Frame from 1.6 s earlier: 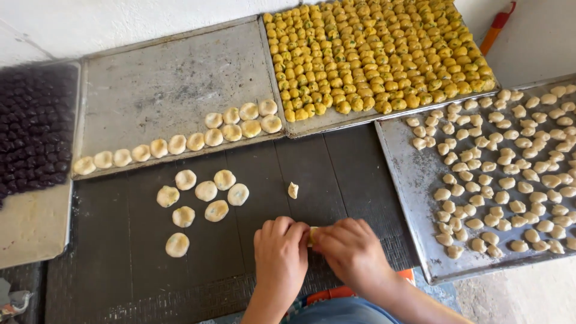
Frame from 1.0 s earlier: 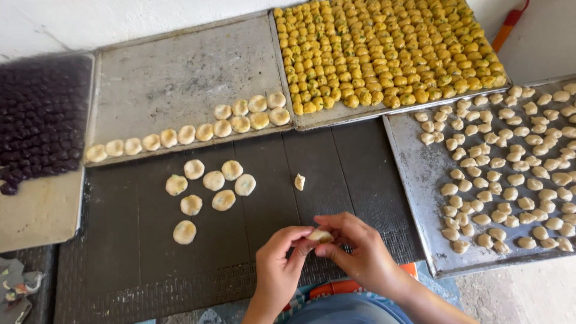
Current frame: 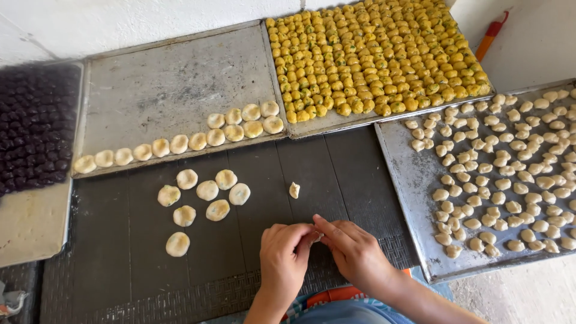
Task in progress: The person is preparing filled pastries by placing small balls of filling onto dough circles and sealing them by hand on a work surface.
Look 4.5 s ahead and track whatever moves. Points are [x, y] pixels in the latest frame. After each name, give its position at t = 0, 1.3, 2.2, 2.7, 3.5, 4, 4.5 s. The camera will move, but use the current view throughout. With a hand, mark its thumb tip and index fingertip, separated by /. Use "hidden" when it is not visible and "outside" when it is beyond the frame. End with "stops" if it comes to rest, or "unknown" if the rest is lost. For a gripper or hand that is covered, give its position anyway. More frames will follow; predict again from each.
filled dough pastry: [320, 236] [308, 234] [269, 167] stops
pale dough piece: [294, 190] [294, 190] [317, 242] [318, 236] [315, 237] [317, 243] [324, 253]
yellow filling ball: hidden hidden hidden hidden [359, 174] [319, 235] [327, 251]
left hand: [312, 233]/[317, 233] [281, 252]/[284, 231] [328, 274]/[313, 231] [324, 270]/[317, 234] [323, 266]/[318, 239] [309, 238]/[311, 240] [315, 253]/[314, 243]
right hand: [331, 236]/[317, 218] [308, 228]/[311, 225] [325, 270]/[316, 237] [366, 113]/[375, 98] [362, 177]/[354, 161] [332, 245]/[323, 242] [327, 265]/[317, 238]

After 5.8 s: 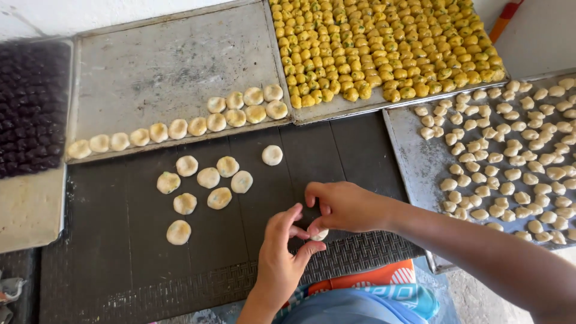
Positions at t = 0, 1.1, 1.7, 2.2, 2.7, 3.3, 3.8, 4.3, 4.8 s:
pale dough piece: [320, 234] [297, 158] [302, 161] stops
left hand: [323, 244]/[302, 208] [289, 236]/[288, 222] [301, 169]/[306, 164] [275, 0]/outside outside/[279, 2] [294, 129]/[295, 123] [289, 127]/[285, 127] outside/[276, 5] outside
right hand: [312, 233]/[312, 212] [307, 176]/[305, 162] [414, 160]/[419, 133] [360, 111]/[368, 107] [364, 114]/[368, 112] [365, 110]/[369, 115] [361, 109]/[371, 113] [372, 106]/[371, 110] [375, 110]/[369, 112]

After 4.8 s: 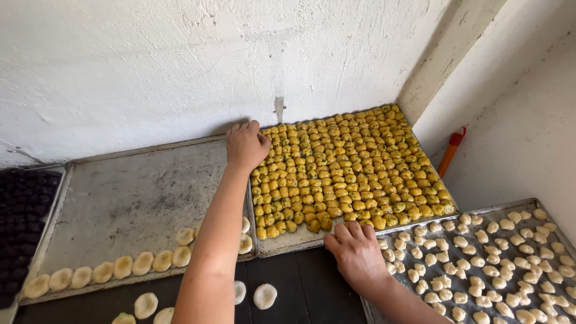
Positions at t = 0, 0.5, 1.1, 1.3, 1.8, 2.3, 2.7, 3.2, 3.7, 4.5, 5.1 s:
bunch of yellow filling balls: [266, 177] [266, 177] [266, 177] [266, 177] [264, 159] [263, 165] [261, 173] [261, 182] [258, 194] [267, 218] [274, 261]
left hand: [263, 135]/[257, 131] [275, 132]/[261, 132] [269, 141]/[255, 134] [269, 146]/[255, 136] [276, 140]/[256, 148] [272, 149]/[264, 145] [286, 160]/[266, 149] [285, 163]/[266, 156] [281, 180]/[266, 180] [294, 205]/[274, 190] [302, 249]/[273, 225]
right hand: [340, 240]/[334, 243] [340, 242]/[333, 243] [338, 243]/[332, 242] [339, 243]/[332, 242] [338, 244]/[333, 242] [336, 243]/[331, 242] [324, 247]/[331, 241] [325, 245]/[331, 241] [325, 243]/[332, 237] [330, 238]/[333, 234] [326, 237]/[336, 231]

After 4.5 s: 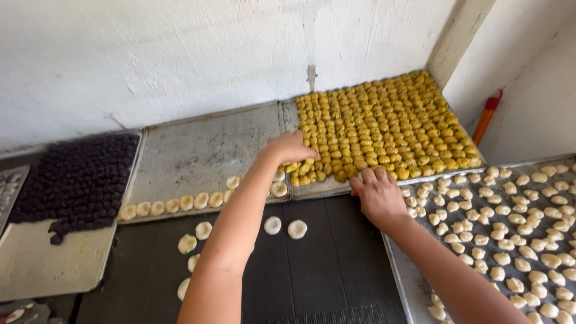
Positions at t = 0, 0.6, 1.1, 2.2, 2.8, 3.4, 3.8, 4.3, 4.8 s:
bunch of yellow filling balls: [298, 166] [304, 190] [336, 218] stops
yellow filling ball: hidden hidden hidden hidden [393, 271] [363, 308] [371, 311] [376, 315] [264, 252]
few yellow filling balls: hidden hidden [285, 175] [282, 181] [280, 178] [324, 191] hidden hidden hidden
yellow filling lump: hidden hidden hidden [259, 194] [259, 194] [259, 194] [263, 189] [316, 208] hidden
left hand: [322, 157]/[304, 148] [327, 187]/[303, 173] [301, 152]/[294, 147] [275, 180]/[286, 170] [281, 183]/[282, 178] [311, 197]/[319, 185] [264, 194]/[266, 183] [305, 205]/[313, 189] [311, 302]/[313, 285]
right hand: [355, 190]/[357, 188] [351, 190]/[361, 186] [353, 187]/[361, 183] [282, 199]/[293, 191] [383, 276]/[377, 262] [356, 314]/[348, 296] [360, 315]/[359, 308] [358, 308]/[356, 310] [339, 286]/[335, 263]

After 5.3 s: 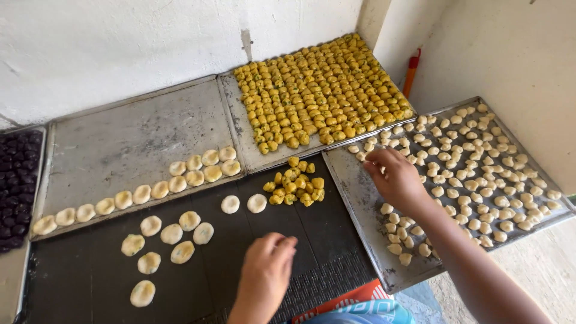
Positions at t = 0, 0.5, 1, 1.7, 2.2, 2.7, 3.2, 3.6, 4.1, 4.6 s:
yellow filling ball: [228, 232] [228, 232] [228, 232] [293, 260] [290, 261] [289, 271] hidden hidden hidden hidden
pale dough piece: [382, 169] [336, 215] [288, 263] [287, 267] [288, 266] [290, 265] [286, 258] [287, 259] [296, 264] [295, 263]
left hand: [288, 251]/[292, 239] [302, 289]/[284, 251] [299, 304]/[280, 259] [282, 266]/[286, 260] [283, 272]/[283, 270] [285, 275]/[282, 258] [286, 265]/[282, 257] [288, 260]/[287, 258] [296, 271]/[279, 249] [290, 263]/[287, 249]
right hand: [365, 168]/[363, 162] [292, 280]/[285, 261] [294, 297]/[282, 261] [297, 268]/[289, 253] [294, 266]/[282, 248] [296, 268]/[287, 257] [295, 264]/[282, 256] [299, 258]/[284, 244] [288, 260]/[285, 241] [327, 190]/[310, 185]

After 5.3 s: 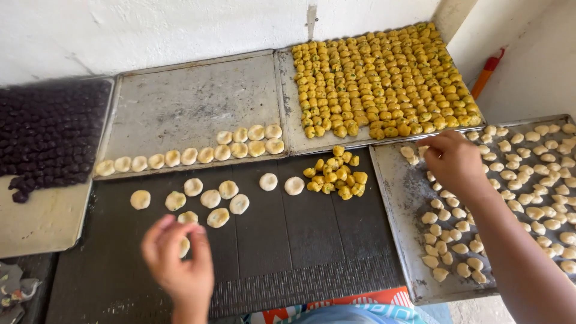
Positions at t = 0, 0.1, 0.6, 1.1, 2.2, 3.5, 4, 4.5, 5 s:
pale dough piece: [423, 150] [425, 151] [377, 200] [328, 251] [333, 241] [324, 241] [319, 246] [329, 255] [328, 259]
left hand: [195, 227]/[192, 224] [234, 231]/[231, 228] [301, 248]/[310, 231] [334, 284]/[327, 242] [326, 245]/[326, 244] [324, 245]/[322, 236] [321, 248]/[312, 250] [329, 262]/[322, 244] [320, 261]/[320, 257]
right hand: [429, 150]/[418, 146] [431, 151]/[419, 147] [327, 242]/[318, 235] [334, 283]/[330, 244] [331, 259]/[333, 247] [330, 247]/[318, 236] [335, 246]/[320, 243] [327, 251]/[324, 232] [399, 154]/[390, 137]

